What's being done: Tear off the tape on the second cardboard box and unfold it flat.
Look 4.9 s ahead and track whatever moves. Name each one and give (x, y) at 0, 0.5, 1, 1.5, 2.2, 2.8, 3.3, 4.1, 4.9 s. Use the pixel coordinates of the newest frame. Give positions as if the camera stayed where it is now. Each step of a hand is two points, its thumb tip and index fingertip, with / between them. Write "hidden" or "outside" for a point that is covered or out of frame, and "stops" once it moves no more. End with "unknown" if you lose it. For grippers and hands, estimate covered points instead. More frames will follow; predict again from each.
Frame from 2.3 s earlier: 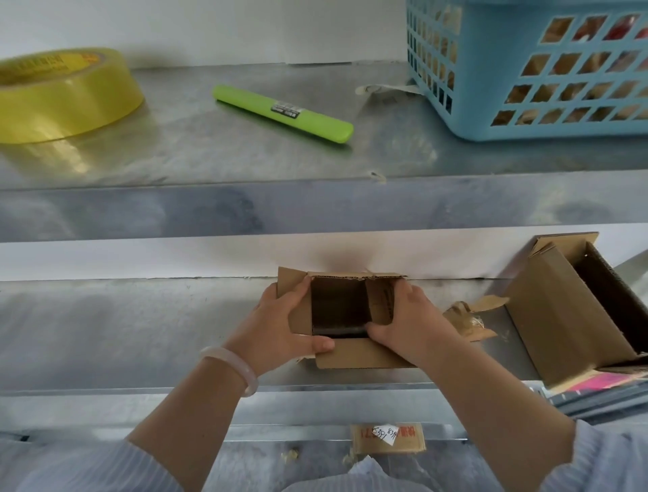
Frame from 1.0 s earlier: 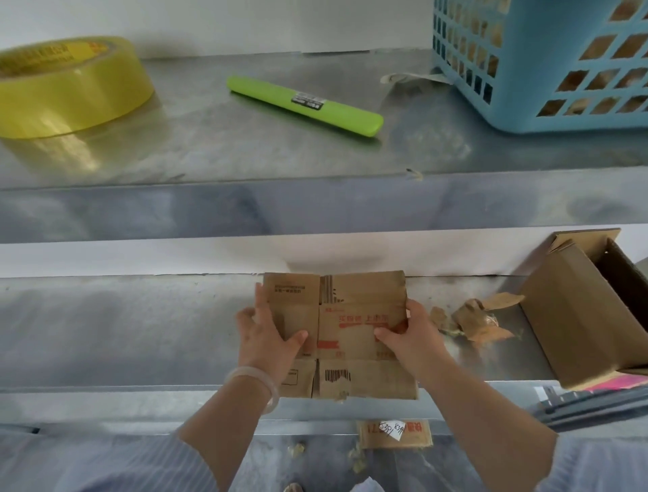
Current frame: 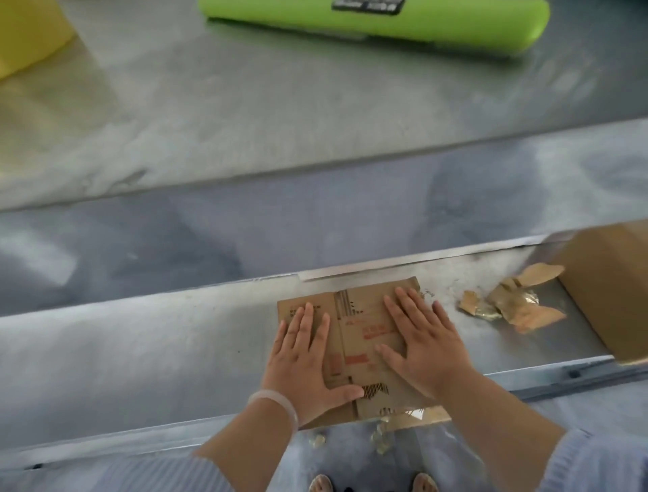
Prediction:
small cardboard box with red print: (356, 352) (346, 350) (340, 337) (339, 336) (339, 340) (339, 345) (336, 346) (333, 376) (130, 418)
left hand: (362, 384)/(323, 307) (346, 389)/(321, 302) (339, 386)/(320, 308) (339, 368)/(323, 291) (324, 353)/(304, 291) (318, 384)/(301, 310) (323, 386)/(318, 336) (292, 398)/(281, 368) outside/(100, 425)
right hand: (378, 341)/(389, 290) (360, 374)/(372, 305) (344, 372)/(374, 309) (339, 334)/(356, 286) (367, 327)/(395, 282) (367, 368)/(397, 305) (359, 369)/(384, 314) (366, 396)/(374, 326) (168, 439)/(202, 359)

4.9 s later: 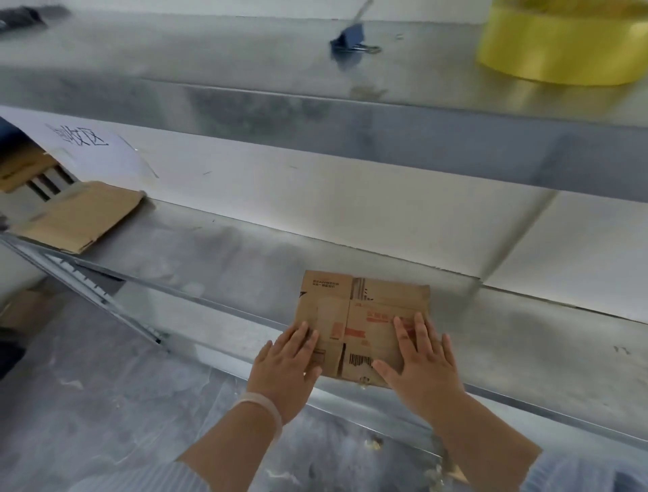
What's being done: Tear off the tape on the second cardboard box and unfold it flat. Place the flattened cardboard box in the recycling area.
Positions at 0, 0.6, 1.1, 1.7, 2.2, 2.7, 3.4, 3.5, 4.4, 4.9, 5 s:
small cardboard box with red print: (361, 327) (222, 278) (164, 249) (103, 229) (41, 205) (48, 211) (52, 206) (52, 206) hidden hidden hidden
left hand: (317, 365)/(316, 324) (192, 305)/(194, 280) (139, 271)/(146, 256) (75, 228)/(82, 215) (10, 204)/(23, 197) (53, 228)/(60, 206) (67, 211)/(92, 189) (89, 215)/(117, 195) outside outside outside
right hand: (374, 357)/(399, 311) (233, 304)/(269, 270) (172, 269)/(214, 244) (137, 257)/(178, 238) (82, 232)/(88, 213) (68, 238)/(99, 213) (60, 221)/(118, 199) (76, 224)/(129, 198) outside outside outside

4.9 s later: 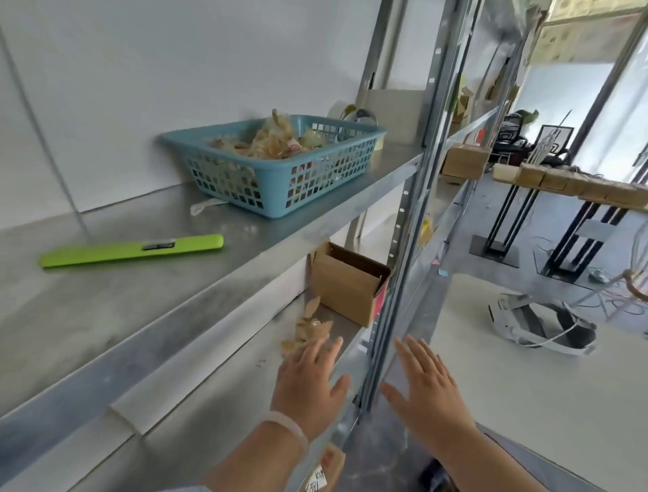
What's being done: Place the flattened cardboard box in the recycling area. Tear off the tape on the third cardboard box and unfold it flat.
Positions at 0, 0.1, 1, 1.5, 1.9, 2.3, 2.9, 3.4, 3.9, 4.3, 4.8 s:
cardboard box with pink tape and white label: (349, 284) (349, 284) (355, 274) (360, 275) (346, 288) (343, 293) (308, 319) (250, 390) (217, 381) (235, 367) (251, 361)
pink printed tape strip: (381, 299) (381, 299) (378, 299) (375, 298) (370, 313) (368, 316) (301, 285) (236, 373) (200, 364) (217, 357) (254, 348)
left hand: (349, 369)/(341, 333) (354, 358)/(345, 323) (367, 267)/(352, 273) (364, 268)/(335, 273) (368, 277)/(331, 279) (368, 290)/(306, 287) (249, 329)/(187, 368) (205, 399)/(217, 397) (165, 437)/(145, 417) (167, 425)/(155, 384) (277, 348)/(257, 336)
right hand: (379, 373)/(400, 327) (378, 358)/(397, 317) (385, 251)/(372, 262) (381, 256)/(369, 264) (377, 281)/(362, 273) (373, 277)/(361, 260) (344, 307)/(331, 280) (292, 377)/(265, 327) (280, 335)/(267, 316) (278, 320)/(275, 294) (274, 316)/(265, 307)

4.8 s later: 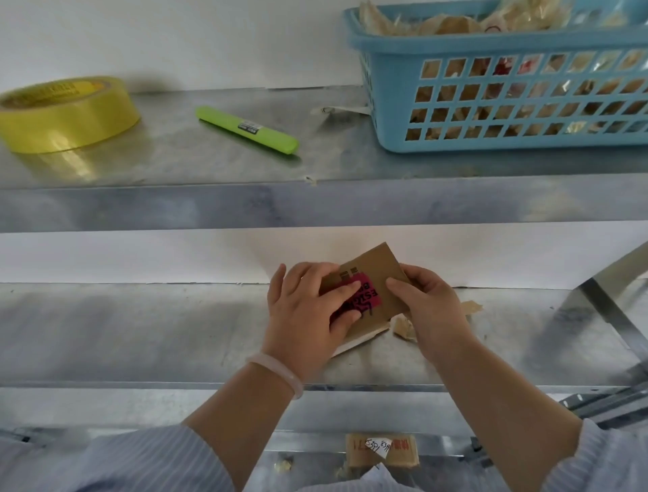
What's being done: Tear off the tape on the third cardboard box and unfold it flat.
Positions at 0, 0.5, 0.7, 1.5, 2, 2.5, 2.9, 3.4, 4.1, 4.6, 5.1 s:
cardboard box with pink tape and white label: (344, 302) (344, 307) (344, 306) (335, 305) (334, 308) (336, 311) (336, 310) (341, 312) (327, 312) (323, 309) (301, 299)
pink printed tape strip: (356, 294) (349, 289) (349, 288) (346, 286) (330, 284) (337, 282) (336, 283) (323, 283) (304, 285) (245, 281) (248, 257)
left hand: (357, 309)/(353, 285) (368, 299)/(352, 291) (365, 297)/(350, 293) (365, 296)/(348, 291) (353, 293)/(344, 296) (345, 293)/(338, 299) (357, 292)/(347, 297) (307, 265)/(307, 280) (284, 279)/(280, 273) (204, 291)/(196, 275) (204, 267)/(214, 245)
right hand: (386, 281)/(386, 266) (380, 288)/(383, 278) (377, 286)/(382, 276) (372, 284)/(362, 283) (371, 291)/(363, 288) (371, 292)/(361, 289) (372, 294)/(362, 290) (381, 294)/(372, 290) (314, 321)/(332, 283) (309, 314)/(326, 271) (300, 310)/(306, 246)

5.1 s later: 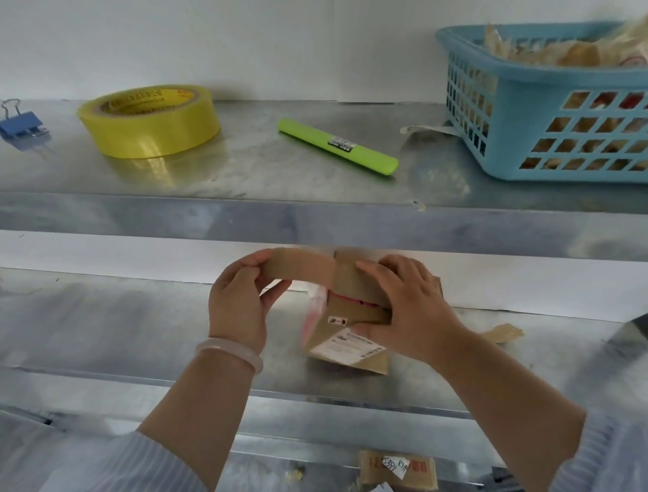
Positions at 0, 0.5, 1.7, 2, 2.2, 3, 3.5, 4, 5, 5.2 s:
cardboard box with pink tape and white label: (352, 314) (365, 322) (385, 334) (390, 329) (389, 330) (389, 333) (384, 335) (385, 336) (369, 320) (371, 320)
pink printed tape strip: (302, 268) (367, 285) (409, 309) (412, 306) (408, 304) (402, 306) (408, 308) (415, 308) (388, 305) (387, 305)
left hand: (258, 275)/(271, 254) (340, 257)/(347, 266) (381, 289)/(390, 285) (383, 291)/(395, 287) (379, 283)/(390, 280) (369, 279)/(380, 272) (381, 284)/(392, 278) (393, 288)/(405, 286) (354, 299)/(326, 266) (338, 301)/(346, 299)
right hand: (352, 326)/(360, 260) (377, 358)/(410, 282) (406, 356)/(439, 290) (402, 347)/(437, 270) (405, 352)/(418, 279) (405, 355)/(423, 284) (420, 339)/(425, 292) (421, 338)/(428, 296) (375, 333)/(382, 284) (363, 345)/(374, 276)

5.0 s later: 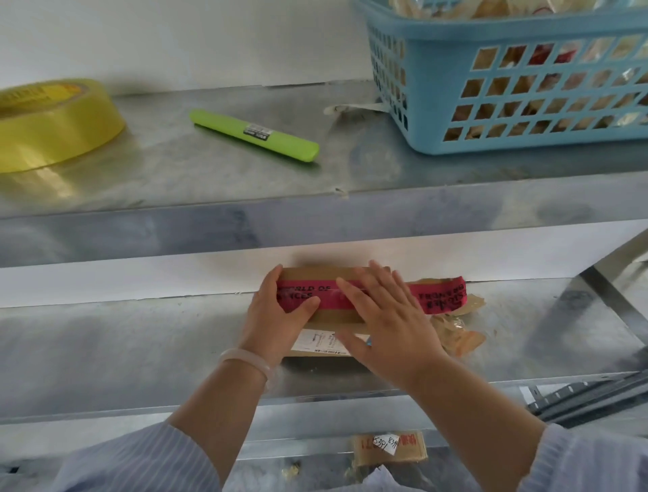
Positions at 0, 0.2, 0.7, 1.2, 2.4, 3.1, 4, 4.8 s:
cardboard box with pink tape and white label: (332, 312) (334, 312) (328, 310) (311, 312) (294, 316) (282, 315) stops
pink printed tape strip: (349, 295) (349, 295) (335, 295) (320, 296) (301, 302) (285, 296) (274, 296) (278, 299)
left hand: (315, 293)/(284, 263) (299, 298)/(308, 295) (284, 304)/(294, 292) (262, 279)/(248, 248) (263, 283)/(254, 253) (254, 301)/(242, 272) (244, 306)/(253, 263) (247, 311)/(257, 265)
right hand: (338, 325)/(340, 275) (329, 340)/(333, 267) (317, 344)/(326, 259) (318, 338)/(357, 275) (289, 318)/(292, 293) (270, 310)/(273, 300) (258, 301)/(261, 299) (272, 295)/(270, 280)

